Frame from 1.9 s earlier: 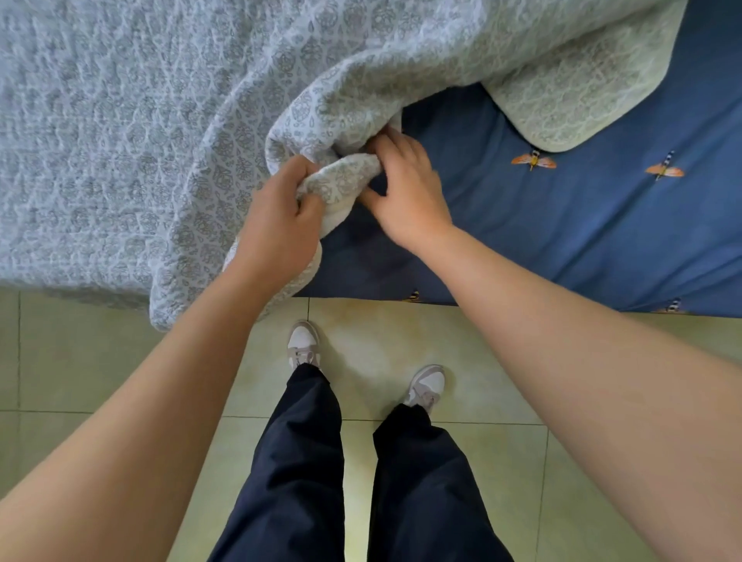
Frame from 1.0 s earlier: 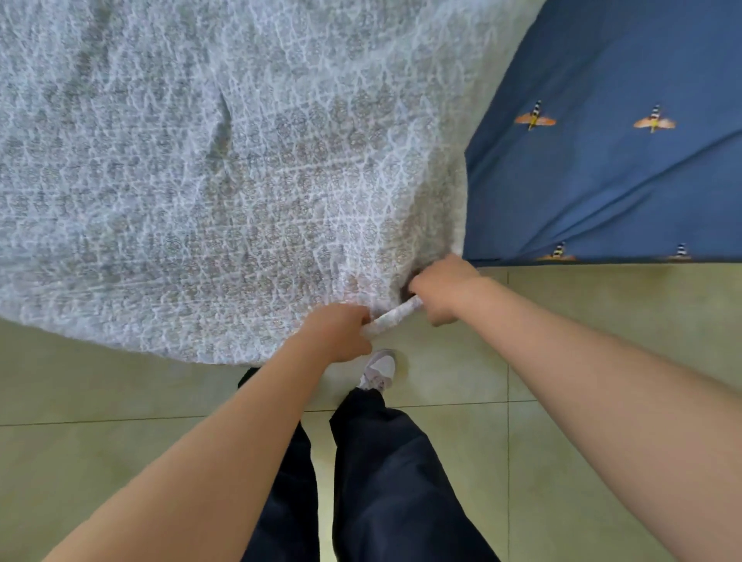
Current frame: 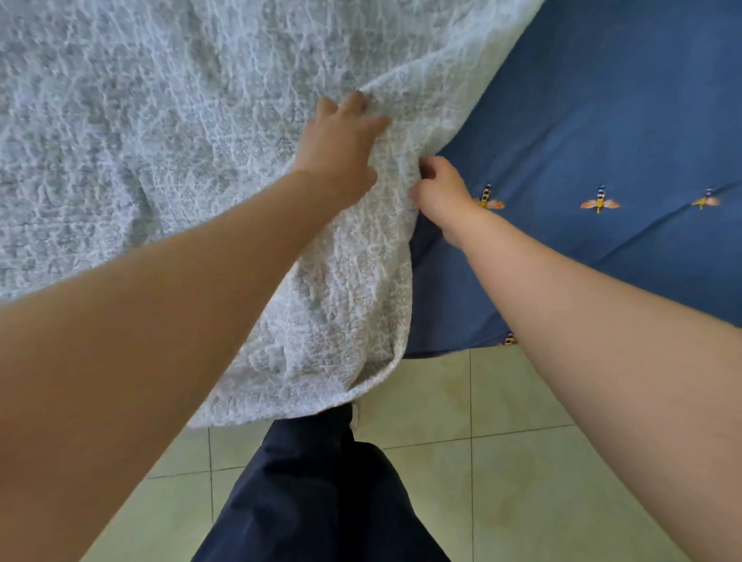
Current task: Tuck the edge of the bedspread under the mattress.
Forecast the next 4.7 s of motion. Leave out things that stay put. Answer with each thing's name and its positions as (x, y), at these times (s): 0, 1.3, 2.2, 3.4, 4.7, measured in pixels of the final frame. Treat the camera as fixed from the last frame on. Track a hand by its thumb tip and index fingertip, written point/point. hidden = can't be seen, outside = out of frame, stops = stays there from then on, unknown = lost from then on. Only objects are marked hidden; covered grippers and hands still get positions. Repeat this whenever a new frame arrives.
grey patterned quilted bedspread: (232, 151) (241, 191) (386, 178) (544, 281) (637, 293)
left hand: (369, 165)/(381, 111) (440, 245)/(368, 209) (502, 303)/(483, 310) (539, 415)/(559, 418) (680, 386)/(683, 371)
right hand: (418, 184)/(412, 163) (466, 186)/(462, 176) (522, 201)/(498, 225) (707, 343)/(714, 345) (732, 333)/(733, 326)

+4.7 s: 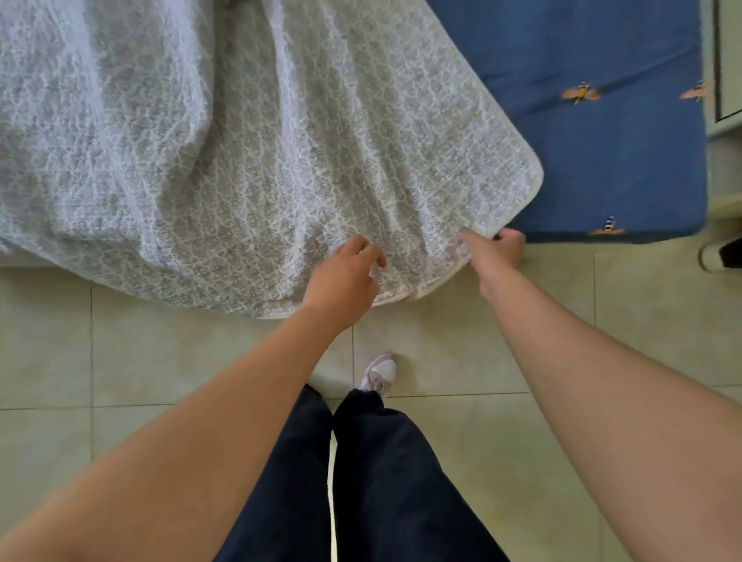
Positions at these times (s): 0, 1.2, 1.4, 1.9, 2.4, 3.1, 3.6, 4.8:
grey patterned quilted bedspread: (255, 151) (295, 188) (287, 199) (314, 195) (375, 169) (411, 156) (415, 154) (404, 139)
left hand: (369, 274)/(381, 260) (515, 144)/(475, 132) (522, 133)/(471, 126) (540, 171)/(527, 154) (659, 217)/(647, 199) (733, 252)/(731, 256) (726, 262)/(713, 262) (736, 175)/(721, 174)
right hand: (460, 229)/(484, 231) (452, 56)/(476, 35) (461, 55)/(484, 44) (557, 91)/(581, 79) (657, 126)/(677, 121) outside outside (719, 88)/(723, 92)

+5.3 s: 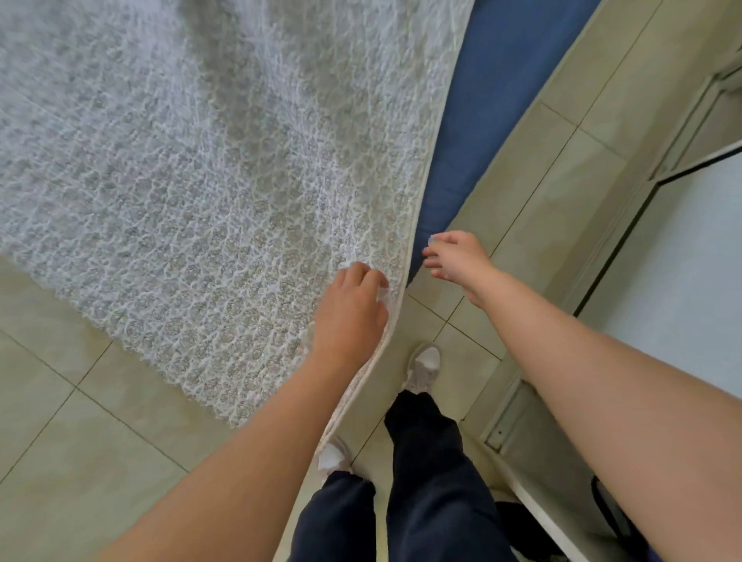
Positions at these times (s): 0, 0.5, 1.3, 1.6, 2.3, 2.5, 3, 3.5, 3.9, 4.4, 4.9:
grey patterned quilted bedspread: (232, 174) (232, 174) (258, 128) (305, 102) outside outside outside outside outside outside outside
left hand: (376, 301)/(381, 283) (427, 189)/(404, 160) (430, 128)/(433, 127) (479, 157)/(484, 151) (552, 69)/(539, 76) (558, 29)/(545, 13) (551, 6)/outside (551, 5)/outside (599, 7)/outside outside outside
right hand: (432, 238)/(427, 238) (466, 138)/(461, 133) (462, 53)/(475, 49) (532, 86)/(540, 89) (597, 33)/(591, 37) outside outside outside outside outside outside

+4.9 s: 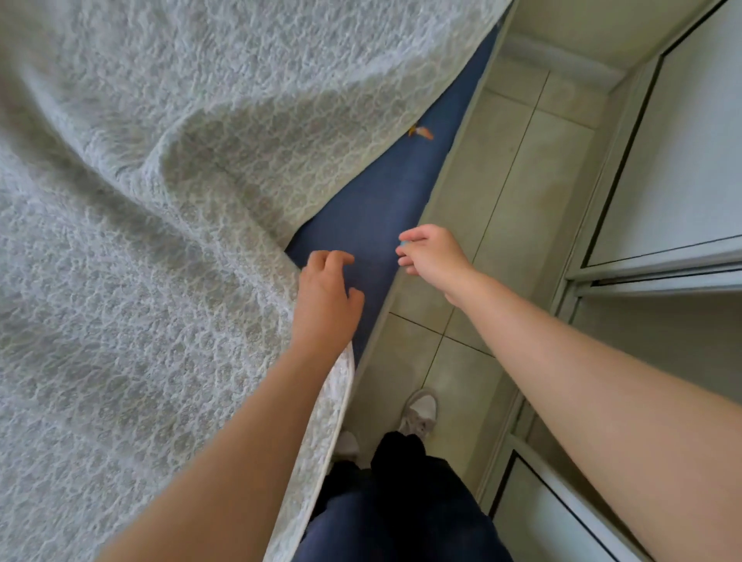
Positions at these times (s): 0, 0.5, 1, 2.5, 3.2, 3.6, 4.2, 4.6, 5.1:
grey patterned quilted bedspread: (180, 232) (228, 126) (250, 116) outside outside outside (235, 115) stops
left hand: (351, 290)/(349, 259) (302, 225)/(288, 193) (384, 182)/(375, 200) outside outside outside outside outside (331, 29)/(306, 9)
right hand: (405, 244)/(398, 236) (366, 162)/(363, 162) (413, 112)/(417, 126) outside outside outside outside outside (351, 16)/(334, 0)

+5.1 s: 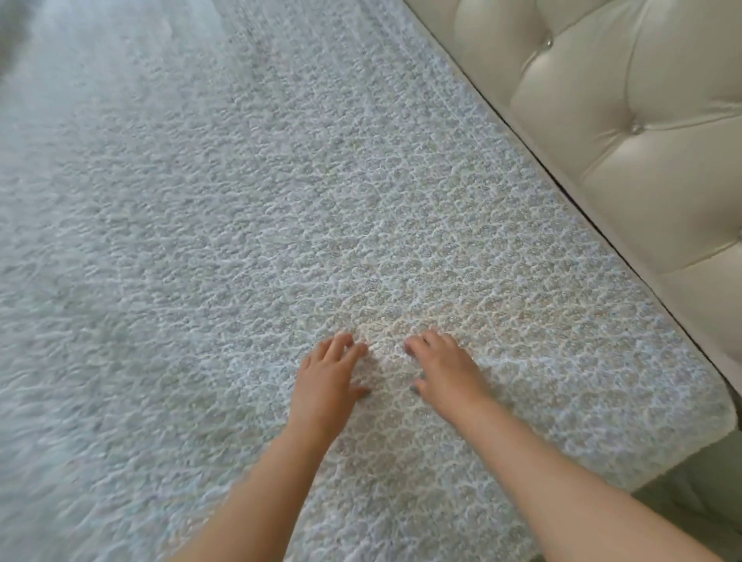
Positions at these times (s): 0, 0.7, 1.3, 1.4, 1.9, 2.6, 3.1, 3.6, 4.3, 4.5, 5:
grey patterned quilted bedspread: (301, 278) (301, 278) (353, 271) (349, 278) (298, 309) (298, 309) (94, 469) outside outside outside outside
left hand: (376, 384)/(370, 342) (462, 279)/(469, 245) (498, 270)/(510, 237) (501, 272)/(510, 236) (369, 384)/(353, 342) outside outside outside outside outside outside
right hand: (408, 378)/(405, 349) (531, 212)/(558, 190) (541, 178)/(544, 179) (519, 193)/(556, 175) (396, 314)/(382, 286) outside outside outside outside outside outside

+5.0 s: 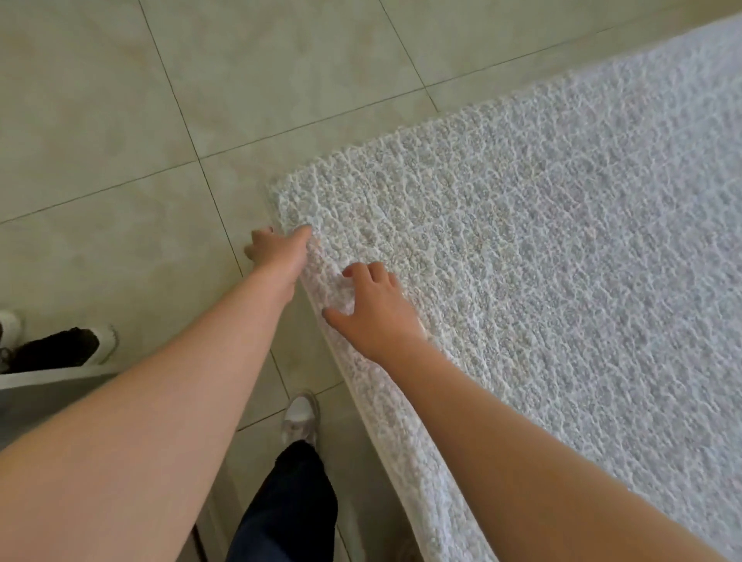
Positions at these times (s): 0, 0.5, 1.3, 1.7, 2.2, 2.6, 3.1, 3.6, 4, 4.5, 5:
grey patterned quilted bedspread: (556, 272) (516, 270) (559, 353) (559, 353) (559, 353) outside outside outside outside (651, 339) (590, 284)
left hand: (308, 223)/(279, 231) (264, 173)/(251, 183) (292, 202)/(290, 169) (514, 408)/(540, 406) outside unknown
right hand: (326, 306)/(345, 270) (286, 221)/(297, 231) (355, 298)/(339, 299) (547, 428)/(532, 419) unknown

